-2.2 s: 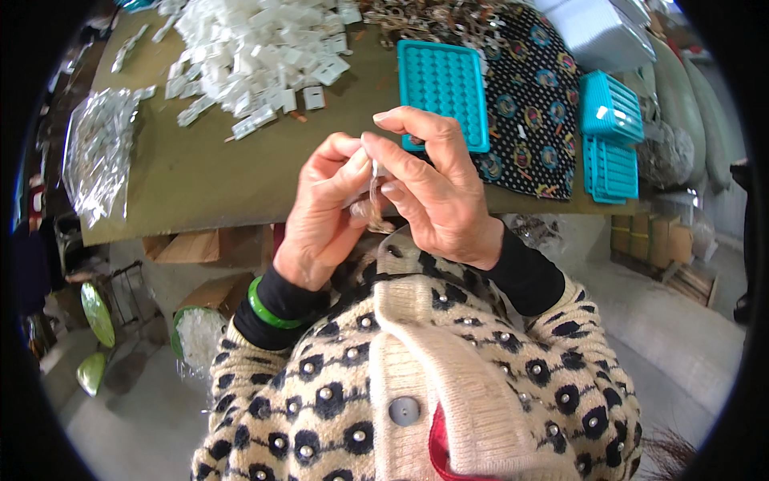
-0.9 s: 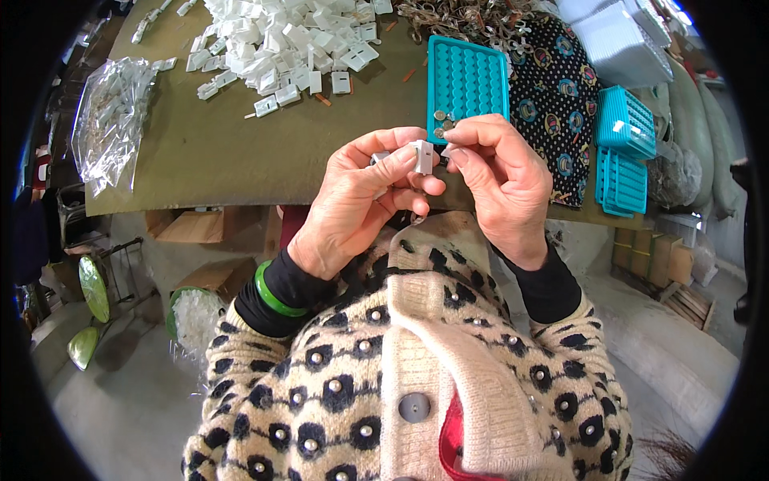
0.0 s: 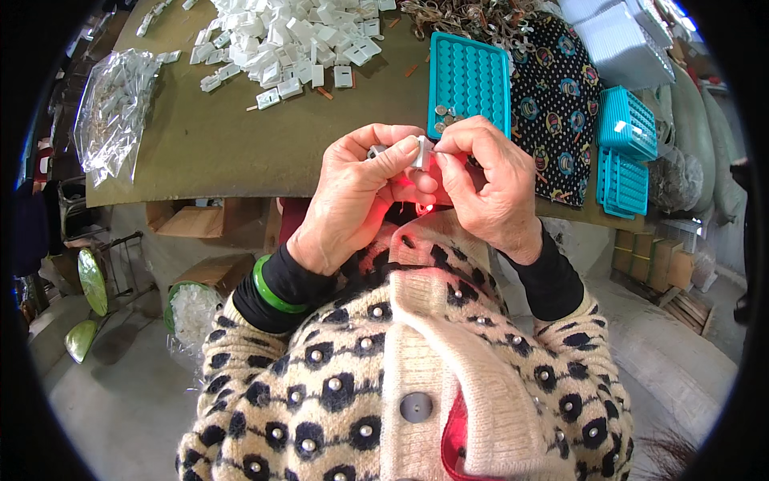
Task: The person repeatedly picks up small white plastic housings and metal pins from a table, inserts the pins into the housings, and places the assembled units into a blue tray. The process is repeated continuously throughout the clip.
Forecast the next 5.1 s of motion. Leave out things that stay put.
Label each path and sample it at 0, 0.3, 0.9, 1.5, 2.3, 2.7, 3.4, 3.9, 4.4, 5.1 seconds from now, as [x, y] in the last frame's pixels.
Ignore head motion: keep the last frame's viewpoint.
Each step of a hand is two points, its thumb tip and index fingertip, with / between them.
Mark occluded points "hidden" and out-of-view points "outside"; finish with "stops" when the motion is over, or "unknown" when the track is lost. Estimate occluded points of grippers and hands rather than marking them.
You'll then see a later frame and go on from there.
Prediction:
white plastic housing with LED wire: [422, 153] [413, 153] [406, 153] [411, 154] hidden hidden hidden hidden hidden hidden
small clear plastic tab: [434, 150] [421, 149] [409, 146] hidden hidden hidden hidden hidden hidden hidden
small circuit board with coiled LED wire: hidden hidden hidden hidden hidden hidden hidden outside [393, 21] [388, 92]
left hand: [409, 140]/[417, 139] [401, 137]/[415, 137] [394, 136]/[404, 141] [399, 138]/[407, 141] [130, 80]/[116, 77] [118, 94]/[114, 92] [309, 103]/[306, 93] [326, 115]/[322, 105] [358, 59]/[367, 54] [350, 103]/[369, 88]
right hand: [446, 152]/[449, 148] [439, 153]/[440, 149] [429, 146]/[428, 145] [433, 151]/[432, 150] [479, 161]/[484, 161] [510, 105]/[514, 108] [537, 3]/[534, 1] outside [396, 39]/[392, 10] [381, 109]/[402, 84]

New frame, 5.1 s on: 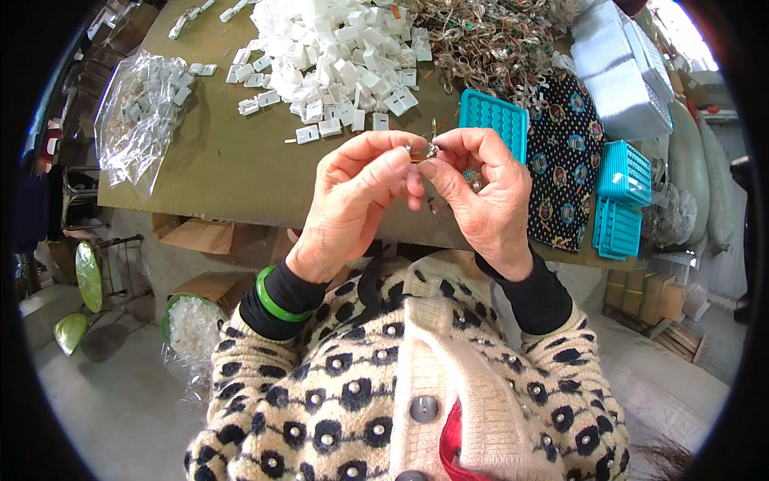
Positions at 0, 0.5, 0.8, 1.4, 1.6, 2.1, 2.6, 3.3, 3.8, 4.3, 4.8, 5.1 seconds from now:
small circuit board with coiled LED wire: [430, 150] [433, 177] [433, 177] [411, 170] [400, 166] [435, 80] [472, 50] [423, 102] [400, 133] [392, 141] [399, 147] [392, 145]
white hinged plastic housing: [318, 130] [318, 130] [318, 130] [318, 130] [318, 130] [331, 128] [313, 132] [365, 109] [376, 119] [373, 122] [375, 128] [374, 130]
left hand: [399, 158]/[415, 145] [409, 174]/[415, 180] [410, 166]/[426, 176] [390, 157]/[413, 158] [380, 153]/[393, 168] [332, 139]/[329, 119] [313, 144]/[313, 122] [357, 132]/[358, 102] [378, 153]/[373, 119] [380, 149]/[370, 125] [384, 143]/[376, 134] [366, 138]/[370, 138]
right hand: [422, 164]/[441, 142] [441, 187]/[444, 177] [444, 179]/[446, 177] [426, 174]/[428, 163] [417, 167]/[413, 158] [442, 85]/[439, 78] [466, 62]/[461, 57] [432, 105]/[426, 100] [415, 132]/[418, 132] [401, 159]/[406, 145] [410, 148]/[411, 142] [403, 146]/[408, 138]

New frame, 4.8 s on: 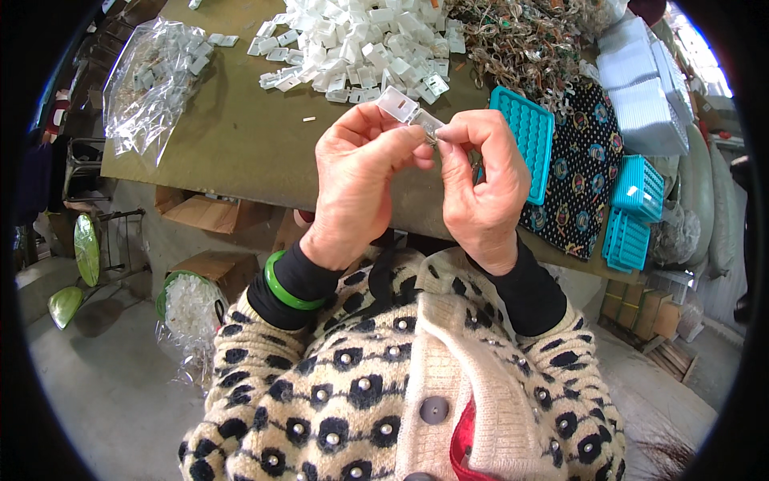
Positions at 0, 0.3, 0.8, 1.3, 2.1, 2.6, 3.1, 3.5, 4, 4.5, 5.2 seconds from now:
small circuit board with coiled LED wire: [431, 137] [425, 134] [422, 105] [415, 120] [409, 120] [448, 134] [463, 152] [462, 150] [438, 127] [445, 128] [453, 131]
white hinged plastic housing: [411, 114] [410, 116] [407, 88] [416, 105] [411, 109] [456, 121] [473, 137] [473, 138] [446, 111] [452, 112] [462, 119]
silver button battery: hidden hidden hidden hidden [507, 173] [499, 161] [482, 149] [470, 152] hidden hidden hidden
silver button battery: hidden hidden hidden hidden hidden hidden hidden hidden [493, 164] [482, 134] [461, 132]
left hand: [417, 131]/[409, 121] [399, 124]/[402, 124] [410, 104]/[401, 65] [415, 128]/[415, 98] [413, 129]/[420, 105] [455, 147]/[457, 116] [467, 163]/[465, 136] [464, 161]/[465, 137] [428, 123]/[437, 106] [433, 130]/[445, 107] [442, 133]/[451, 114]
right hand: [443, 140]/[446, 134] [436, 136]/[443, 129] [447, 125]/[468, 108] [503, 171]/[506, 165] [513, 180]/[514, 174] [506, 171]/[513, 161] [489, 157]/[488, 144] [485, 160]/[489, 150] [498, 171]/[500, 159] [487, 142]/[494, 133] [468, 136]/[475, 125]

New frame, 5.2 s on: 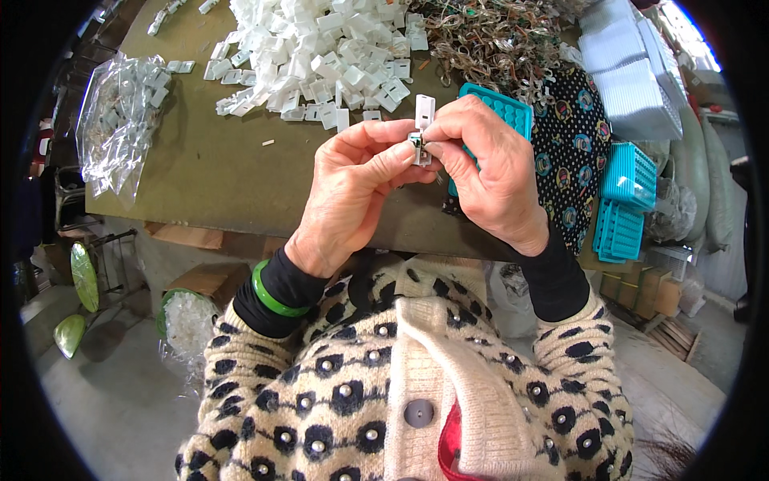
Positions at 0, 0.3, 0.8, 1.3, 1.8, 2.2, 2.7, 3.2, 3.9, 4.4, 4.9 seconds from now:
small circuit board with coiled LED wire: [417, 142] [429, 154] [401, 144] [401, 156] hidden hidden hidden hidden hidden hidden hidden
white hinged plastic housing: [423, 130] [437, 138] [413, 132] [409, 150] [410, 170] [383, 135] [390, 148] [402, 152] [404, 149] [398, 156] [405, 153]
silver button battery: [424, 143] [435, 153] [410, 140] [411, 152] hidden hidden hidden hidden hidden hidden hidden
small clear plastic tab: hidden hidden hidden hidden hidden hidden [527, 134] [527, 136] [430, 147] [407, 146] [417, 147]
left hand: [404, 146]/[413, 123] [416, 163]/[424, 139] [388, 145]/[404, 123] [389, 154]/[403, 134] [384, 149]/[395, 154] [358, 136]/[362, 119] [380, 144]/[380, 130] [387, 150]/[396, 133] [381, 138]/[399, 121] [377, 142]/[395, 129] [387, 141]/[399, 136]
right hand: [433, 146]/[439, 134] [439, 149]/[447, 121] [435, 121]/[426, 95] [421, 136]/[414, 127] [392, 166]/[397, 135] [478, 172]/[471, 132] [554, 146]/[546, 139] [532, 134]/[530, 129] [434, 149]/[443, 142] [412, 151]/[421, 146] [428, 154]/[430, 146]

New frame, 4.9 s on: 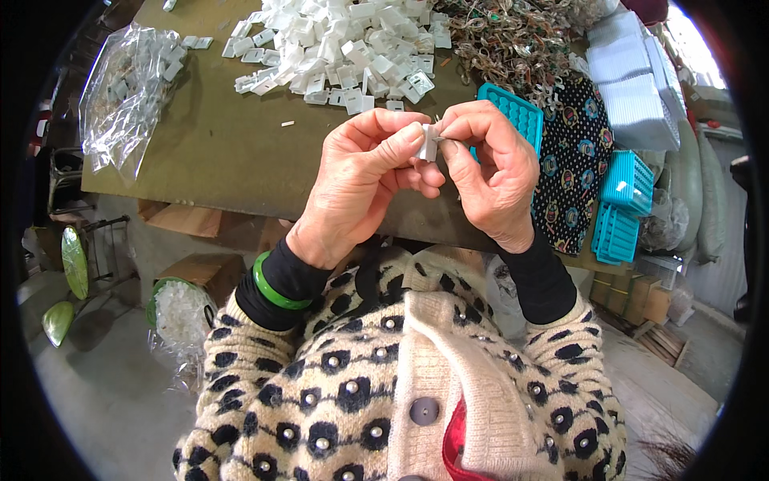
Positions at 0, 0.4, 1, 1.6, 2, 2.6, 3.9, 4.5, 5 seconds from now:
white hinged plastic housing: [428, 142] [429, 146] [338, 110] [324, 120] [341, 134] [388, 168] [376, 189] [376, 205] hidden
small circuit board with coiled LED wire: hidden hidden [410, 156] [406, 114] [389, 162] [473, 93] [405, 152] [399, 176] [410, 162]
left hand: [412, 128]/[423, 125] [411, 125]/[424, 119] [316, 106]/[331, 82] [302, 105]/[323, 83] [308, 111]/[339, 92] [384, 140]/[398, 139] [387, 150]/[395, 155] [383, 165]/[388, 174] [272, 88]/[264, 77]
right hand: [448, 145]/[453, 137] [456, 140]/[459, 136] [425, 162]/[422, 155] [414, 115]/[420, 99] [397, 136]/[363, 159] [482, 98]/[472, 79] [422, 159]/[421, 150] [422, 178]/[426, 172] [420, 173]/[421, 166]

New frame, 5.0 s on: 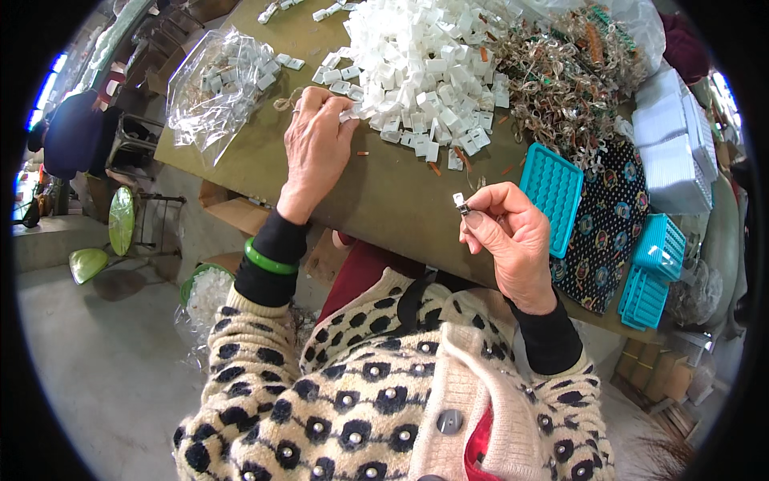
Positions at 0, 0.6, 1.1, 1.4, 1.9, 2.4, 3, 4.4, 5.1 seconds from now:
white hinged plastic housing: hidden hidden [418, 171] [423, 176] [435, 183] [435, 179] [434, 212] [458, 211] [458, 217]
small circuit board with coiled LED wire: [461, 204] [439, 192] [464, 185] [483, 178] [481, 183] [480, 188] [474, 193] [472, 217] [480, 221]
white hinged plastic housing: [350, 114] [422, 158] [447, 149] [454, 156] [477, 167] [468, 169] [458, 173] [479, 212] [488, 214]
left hand: [354, 119]/[348, 108] [394, 146]/[409, 142] [446, 172]/[451, 145] [445, 178]/[453, 153] [465, 195]/[465, 163] [467, 186]/[463, 170] [459, 190]/[459, 177] [478, 225]/[484, 208] [480, 227]/[484, 211]
right hand: [468, 214]/[470, 208] [452, 198]/[455, 191] [475, 196]/[480, 187] [491, 190]/[494, 184] [492, 189]/[488, 189] [490, 201]/[497, 196] [479, 201]/[487, 202] [524, 235]/[537, 232] [536, 229]/[546, 225]

